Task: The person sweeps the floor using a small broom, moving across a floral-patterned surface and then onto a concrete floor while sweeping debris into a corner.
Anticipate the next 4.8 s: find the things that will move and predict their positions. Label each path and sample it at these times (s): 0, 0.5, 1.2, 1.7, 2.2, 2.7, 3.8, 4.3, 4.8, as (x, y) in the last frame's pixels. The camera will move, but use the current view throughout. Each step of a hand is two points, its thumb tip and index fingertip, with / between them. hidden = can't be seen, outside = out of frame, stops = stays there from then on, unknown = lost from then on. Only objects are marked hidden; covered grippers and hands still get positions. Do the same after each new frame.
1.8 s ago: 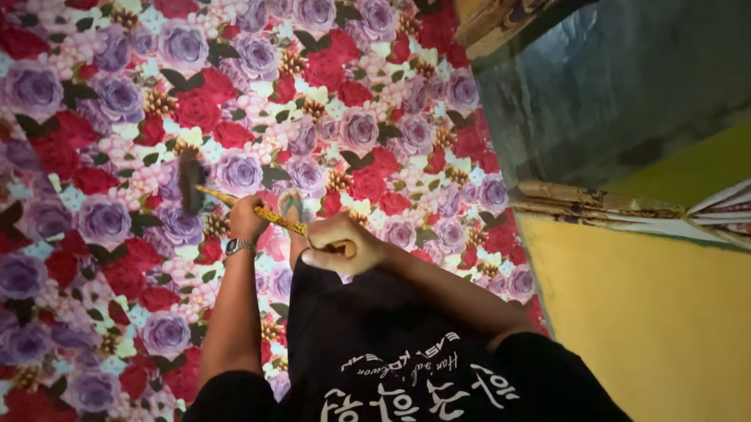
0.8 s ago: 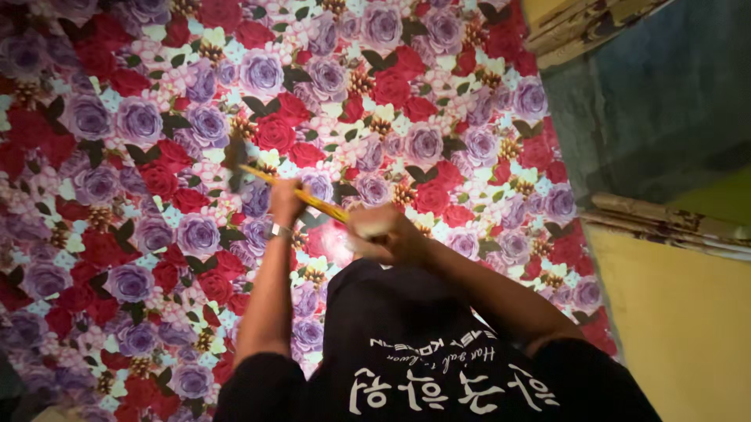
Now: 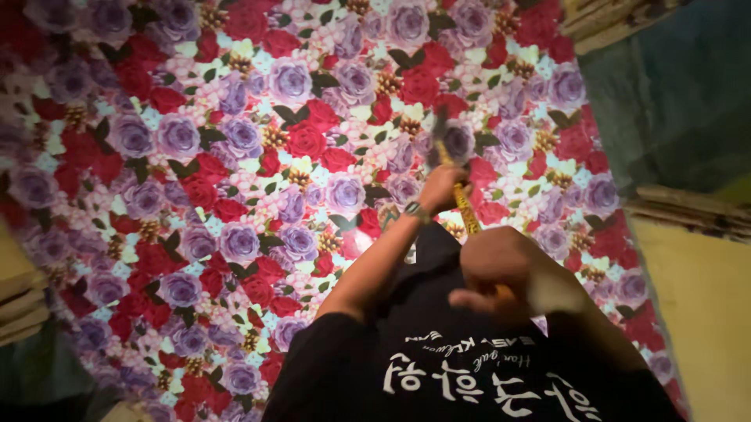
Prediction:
broom with yellow patterned handle: (452, 176) (305, 140) (411, 110) (380, 84) (405, 66) (289, 21) (343, 4) (454, 30) outside
left hand: (469, 187)/(462, 186) (329, 153)/(321, 156) (430, 143)/(420, 139) (405, 117)/(401, 119) (430, 120)/(426, 115) (322, 62)/(320, 62) (359, 60)/(359, 56) (461, 93)/(456, 93) (302, 3)/outside
right hand: (451, 302)/(492, 288) (371, 185)/(403, 181) (476, 188)/(513, 181) (425, 106)/(450, 121) (395, 79)/(426, 94) (314, 39)/(322, 53) (372, 10)/(375, 22) outside/(453, 5) outside

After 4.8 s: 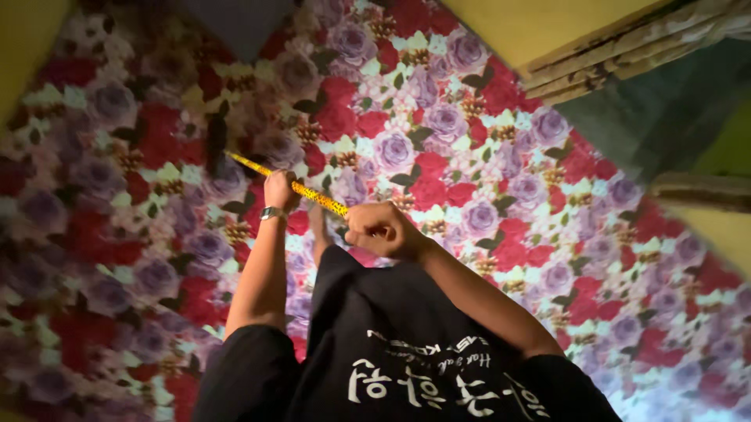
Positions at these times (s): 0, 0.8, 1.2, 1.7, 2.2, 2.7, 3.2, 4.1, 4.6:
broom with yellow patterned handle: (270, 176) (283, 158) (337, 129) (304, 158) (389, 162) (289, 140) (399, 117) (408, 43) outside
left hand: (301, 180)/(292, 180) (320, 179)/(316, 165) (359, 153)/(360, 147) (334, 178)/(329, 168) (404, 185)/(402, 179) (320, 162)/(320, 161) (408, 140)/(418, 130) (417, 89)/(412, 88) (400, 44)/(394, 46)
right hand: (349, 239)/(371, 237) (292, 258)/(320, 260) (298, 200)/(328, 218) (301, 231)/(333, 246) (322, 211)/(353, 228) (323, 190)/(332, 192) (367, 156)/(392, 174) (389, 37)/(407, 55) outside

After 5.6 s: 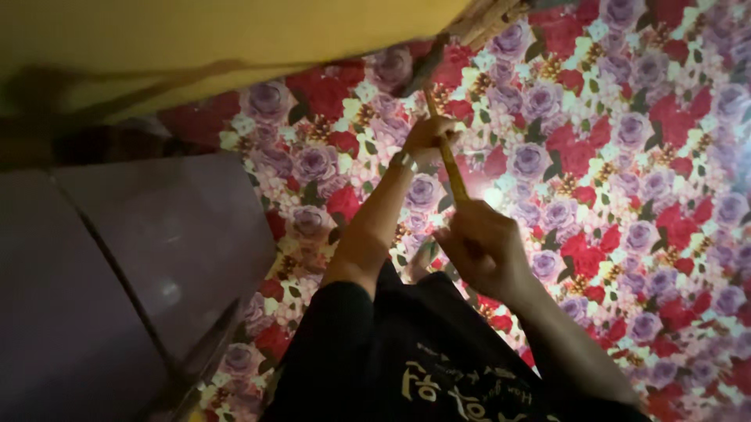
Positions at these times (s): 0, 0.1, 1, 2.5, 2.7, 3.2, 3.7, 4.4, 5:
broom with yellow patterned handle: (440, 132) (428, 140) (444, 160) (455, 153) (487, 153) (464, 215) (498, 195) (476, 197) (581, 290)
left hand: (457, 132)/(442, 135) (446, 143)/(431, 147) (455, 171)/(446, 172) (457, 148)/(446, 152) (489, 160)/(475, 159) (458, 217)/(451, 213) (488, 195)/(482, 195) (456, 183)/(449, 180) (559, 269)/(562, 269)
right hand: (439, 229)/(468, 242) (455, 261)/(478, 273) (535, 286)/(540, 289) (460, 216)/(476, 230) (478, 252)/(504, 270) (523, 273)/(528, 288) (546, 307)/(544, 325) (520, 258)/(530, 281) (708, 400)/(668, 395)

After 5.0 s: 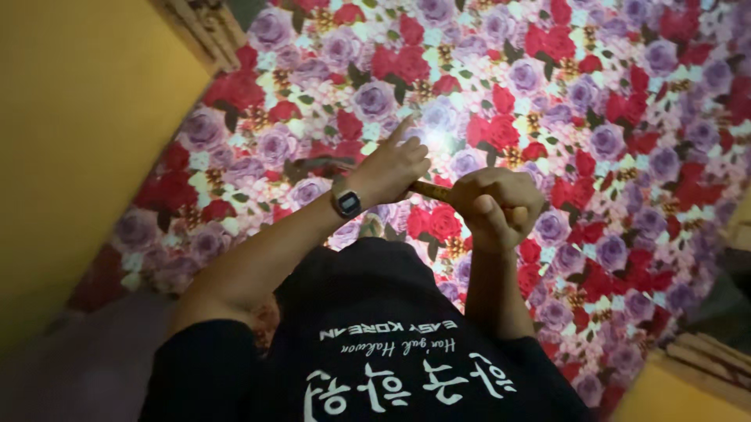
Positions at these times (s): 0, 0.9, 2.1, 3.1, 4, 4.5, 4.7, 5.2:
broom with yellow patterned handle: (399, 183) (332, 161) (373, 136) (442, 160) (405, 123) (424, 141) (360, 96) (523, 112)
left hand: (412, 174)/(412, 171) (351, 162)/(346, 168) (388, 141)/(380, 142) (454, 180)/(448, 183) (410, 143)/(407, 153) (428, 161)/(423, 167) (370, 127)/(367, 130) (505, 134)/(499, 142)
right hand: (485, 199)/(487, 216) (326, 208)/(360, 213) (423, 196)/(448, 205) (561, 210)/(572, 223) (484, 163)/(504, 182) (434, 151)/(462, 162) (406, 127)/(427, 134) (624, 70)/(637, 82)

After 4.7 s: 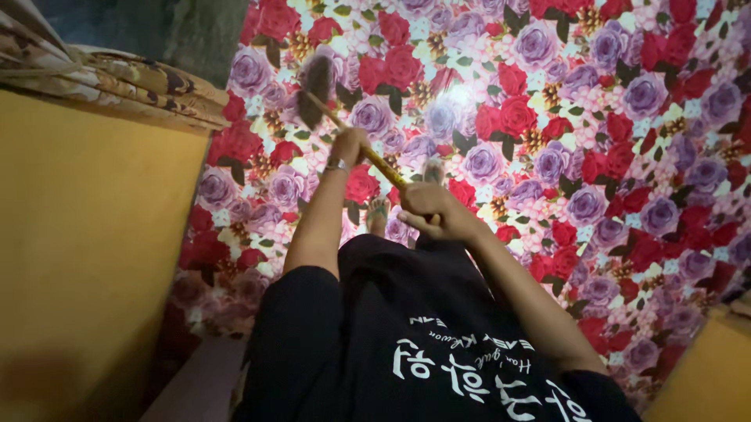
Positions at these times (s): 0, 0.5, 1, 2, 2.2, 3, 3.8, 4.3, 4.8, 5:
broom with yellow patterned handle: (354, 142) (532, 136) (398, 99) (406, 56) (390, 35) outside outside outside outside outside
left hand: (375, 145)/(373, 149) (521, 128)/(516, 138) (403, 107)/(402, 116) (424, 79)/(418, 83) (414, 62)/(408, 67) (440, 34)/(431, 42) outside outside outside outside
right hand: (400, 216)/(424, 216) (629, 177)/(648, 183) (481, 136)/(503, 135) (471, 52)/(500, 54) (501, 13)/(533, 23) outside outside outside outside outside

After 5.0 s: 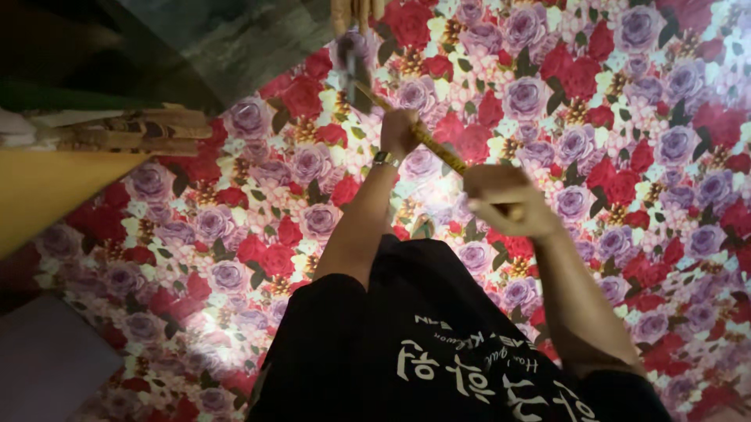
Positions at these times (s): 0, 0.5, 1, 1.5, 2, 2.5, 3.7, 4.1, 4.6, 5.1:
broom with yellow patterned handle: (405, 123) (458, 97) (412, 105) (353, 104) (435, 155) (398, 116) (331, 210) (336, 153) (309, 170) (231, 227)
left hand: (429, 123)/(420, 129) (471, 88)/(467, 94) (428, 95)/(423, 107) (380, 106)/(375, 110) (454, 147)/(445, 152) (424, 118)/(414, 122) (357, 177)/(359, 181) (353, 129)/(350, 134) (323, 123)/(327, 142) (260, 195)/(256, 201)
right hand: (469, 204)/(497, 212) (422, 158)/(451, 157) (471, 186)/(511, 193) (414, 175)/(440, 183) (436, 200)/(461, 211) (485, 181)/(503, 207) (383, 242)/(400, 210) (356, 198)/(377, 168) (376, 228)/(390, 195) (277, 240)/(282, 234)

